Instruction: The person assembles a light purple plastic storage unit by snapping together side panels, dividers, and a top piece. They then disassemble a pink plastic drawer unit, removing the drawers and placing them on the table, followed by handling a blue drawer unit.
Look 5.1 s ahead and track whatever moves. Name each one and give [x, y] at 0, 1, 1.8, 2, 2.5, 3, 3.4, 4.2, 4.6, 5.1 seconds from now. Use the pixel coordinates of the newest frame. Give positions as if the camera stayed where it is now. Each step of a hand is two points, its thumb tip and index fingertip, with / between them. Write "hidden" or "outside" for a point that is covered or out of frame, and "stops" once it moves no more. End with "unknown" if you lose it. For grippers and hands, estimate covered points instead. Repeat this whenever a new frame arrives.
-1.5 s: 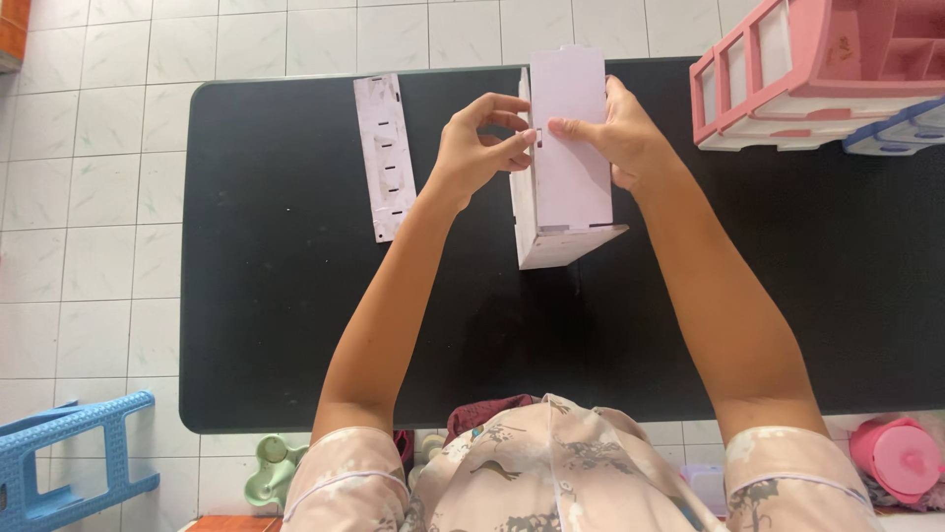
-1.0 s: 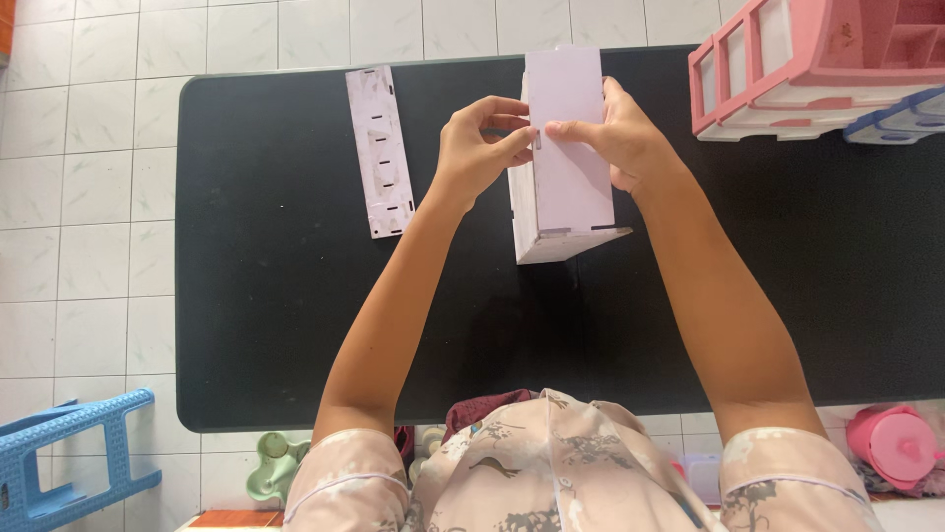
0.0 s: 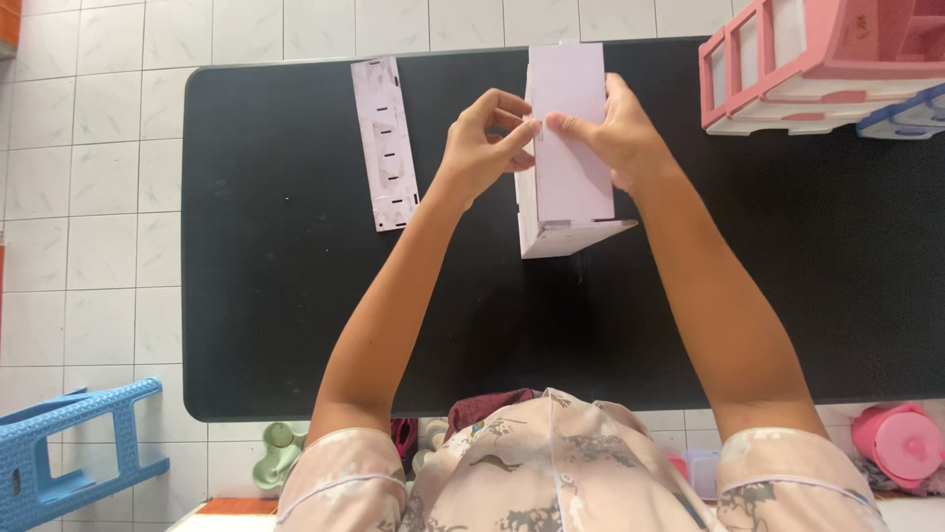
light purple storage unit with dividers: [567, 155] [568, 148] [566, 152] [559, 131] [588, 81] [588, 79] [587, 80] [588, 89] [545, 117] [490, 166]
left hand: [535, 126]/[525, 113] [577, 216]/[576, 207] [548, 59]/[551, 57] [504, 62]/[504, 60] [559, 84]/[543, 89] [552, 81]/[531, 81] [553, 85]/[534, 88] [503, 121]/[516, 129] [498, 119]/[500, 123] [468, 174]/[470, 149]
right hand: [552, 119]/[576, 94] [574, 186]/[585, 137] [554, 240]/[552, 168] [595, 199]/[593, 146] [607, 82]/[665, 18] [597, 82]/[714, 9] [602, 91]/[696, 5] [599, 99]/[692, 29] [626, 169]/[658, 129] [524, 275]/[532, 263]

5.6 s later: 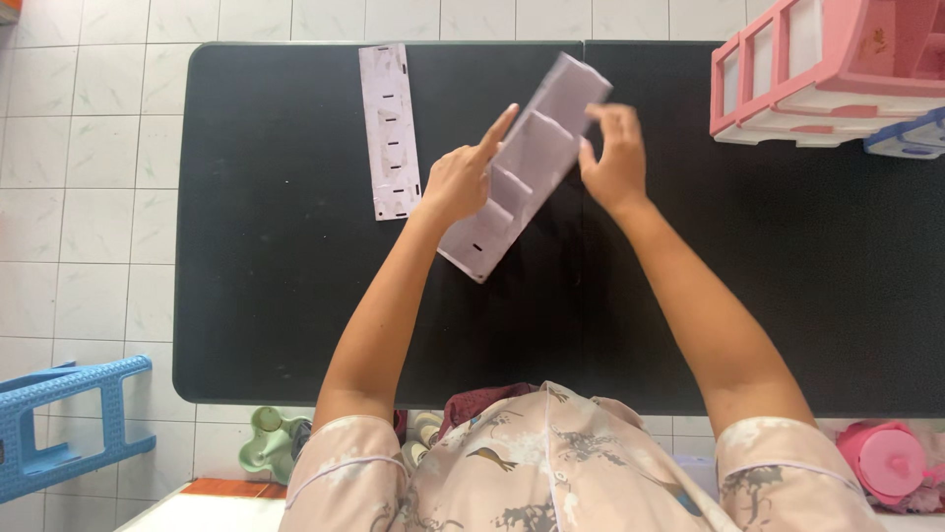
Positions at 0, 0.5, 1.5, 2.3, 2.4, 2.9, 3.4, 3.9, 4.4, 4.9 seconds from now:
light purple storage unit with dividers: [523, 170] [522, 217] [520, 182] [527, 201] stops
long light purple slotted panel: [390, 132] [390, 132] [381, 118] [509, 97] [521, 111] [546, 130] [530, 153] [531, 159] [530, 166] [533, 167]
left hand: [477, 174]/[509, 103] [464, 141]/[460, 104] [383, 184]/[376, 180] [372, 143]/[382, 117] [382, 144]/[393, 130] [386, 148]/[390, 101] [410, 159]/[404, 133] [415, 165]/[406, 141] [421, 170]/[406, 152] [469, 213]/[461, 135]
right hand: [584, 145]/[588, 114] [562, 163]/[564, 162] [545, 161]/[547, 157] [703, 38]/[611, 67] [691, 51]/[622, 73] [672, 120]/[659, 110] [634, 150]/[644, 135] [630, 158]/[642, 145] [627, 163]/[652, 135] [605, 223]/[608, 131]

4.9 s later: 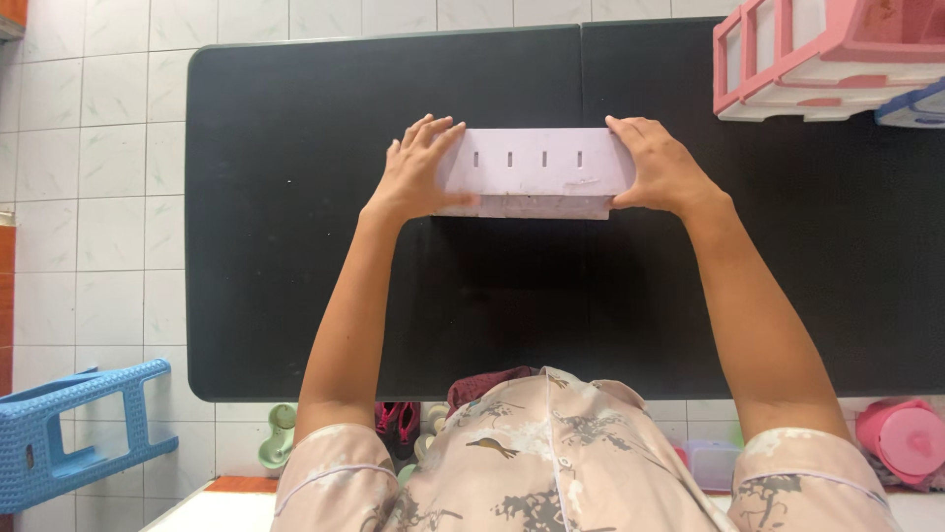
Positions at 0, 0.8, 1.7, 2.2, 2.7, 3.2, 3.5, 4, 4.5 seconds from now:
left hand: [470, 210]/[459, 130] [459, 211]/[455, 131] [408, 148]/[407, 138] [413, 157]/[416, 154] [459, 215]/[443, 203] [483, 186]/[478, 172] [486, 188]/[484, 175] [484, 191]/[483, 181] [461, 178]/[457, 163]
right hand: [610, 214]/[611, 119] [614, 213]/[611, 129] [460, 206]/[450, 116] [459, 208]/[449, 124] [480, 210]/[468, 118] [474, 198]/[468, 136] [477, 202]/[467, 141] [479, 198]/[468, 144] [481, 203]/[472, 152]

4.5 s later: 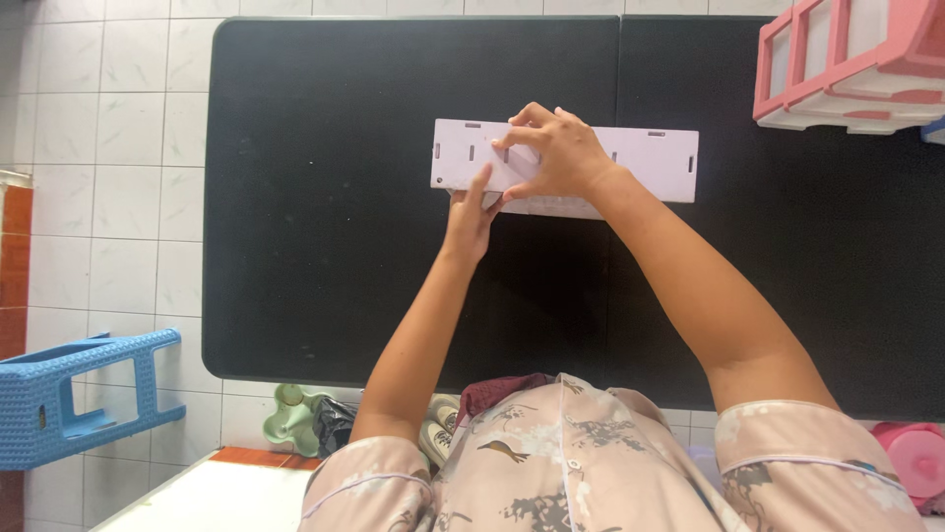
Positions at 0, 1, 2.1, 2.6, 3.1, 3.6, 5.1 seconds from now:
left hand: [488, 174]/[484, 158] [513, 182]/[507, 171] [508, 187]/[505, 174] [546, 211]/[524, 198] [538, 202]/[546, 194] [513, 186]/[493, 186] [460, 128]/[463, 128]
right hand: [508, 201]/[502, 148] [510, 190]/[500, 134] [507, 202]/[499, 143] [518, 206]/[515, 99] [533, 205]/[537, 120] [533, 199]/[537, 112] [476, 129]/[477, 126]

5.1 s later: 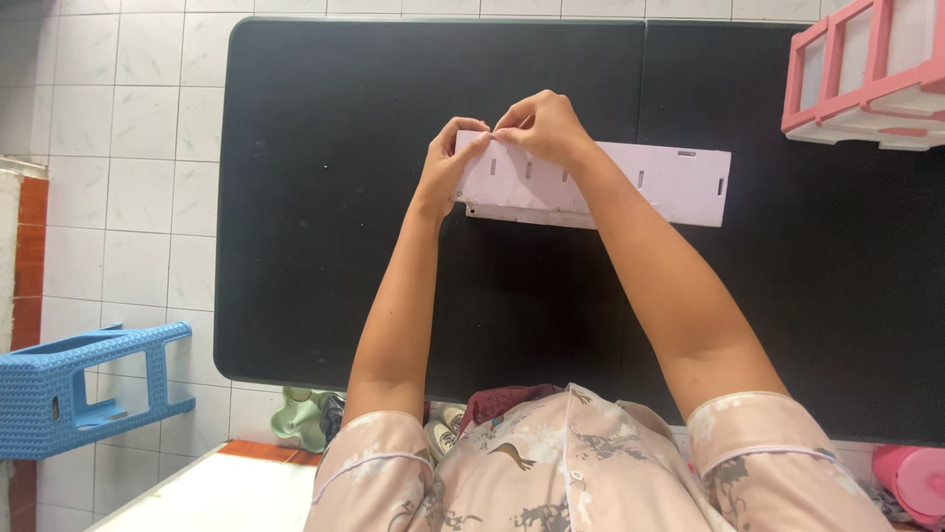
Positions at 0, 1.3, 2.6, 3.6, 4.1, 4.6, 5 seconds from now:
light purple storage unit with dividers: [561, 217] [561, 222] [626, 191] [619, 200] [610, 203] [616, 199] [616, 198]
long light purple slotted panel: [589, 177] [598, 178] [642, 145] [639, 148] [637, 151] [636, 146] [635, 143]
left hand: [485, 138]/[486, 137] [480, 123]/[483, 122] [558, 191]/[550, 146] [598, 226]/[586, 144] [597, 231]/[588, 147] [595, 226]/[594, 145] [592, 225]/[607, 145]
right hand: [500, 139]/[501, 135] [494, 205]/[498, 139] [628, 199]/[627, 191] [601, 184]/[597, 181] [599, 182]/[600, 179] [633, 169]/[624, 163] [633, 168]/[619, 162]

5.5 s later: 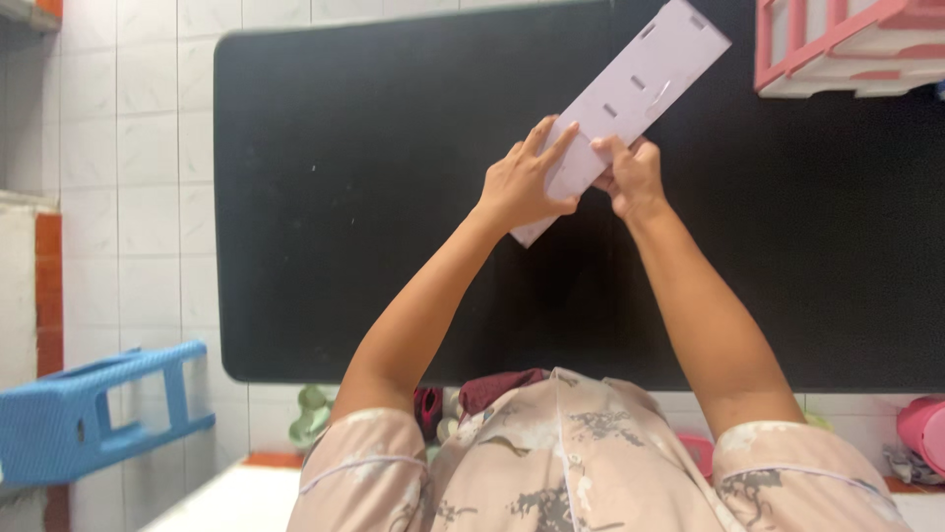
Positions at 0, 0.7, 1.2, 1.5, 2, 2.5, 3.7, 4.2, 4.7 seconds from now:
light purple storage unit with dividers: [589, 174] [565, 191] [569, 188] [565, 189] [563, 189] [566, 190] [532, 215] [532, 210] [547, 201]
long light purple slotted panel: [604, 117] [567, 142] [562, 150] [560, 150] [562, 150] [541, 159] [522, 177] [522, 173] [524, 166]
left hand: [567, 210]/[572, 125] [534, 218]/[555, 138] [594, 179]/[611, 99] [591, 180]/[609, 100] [615, 158]/[606, 99] [552, 197]/[592, 113] [609, 131]/[604, 107] [636, 157]/[606, 110] [536, 219]/[539, 107]
right hand: [595, 144]/[596, 133] [626, 136]/[618, 131] [622, 135]/[607, 129] [623, 134]/[607, 128] [617, 121]/[601, 133] [689, 119]/[690, 122] [612, 109]/[610, 94] [646, 121]/[633, 109] [647, 114]/[656, 102]

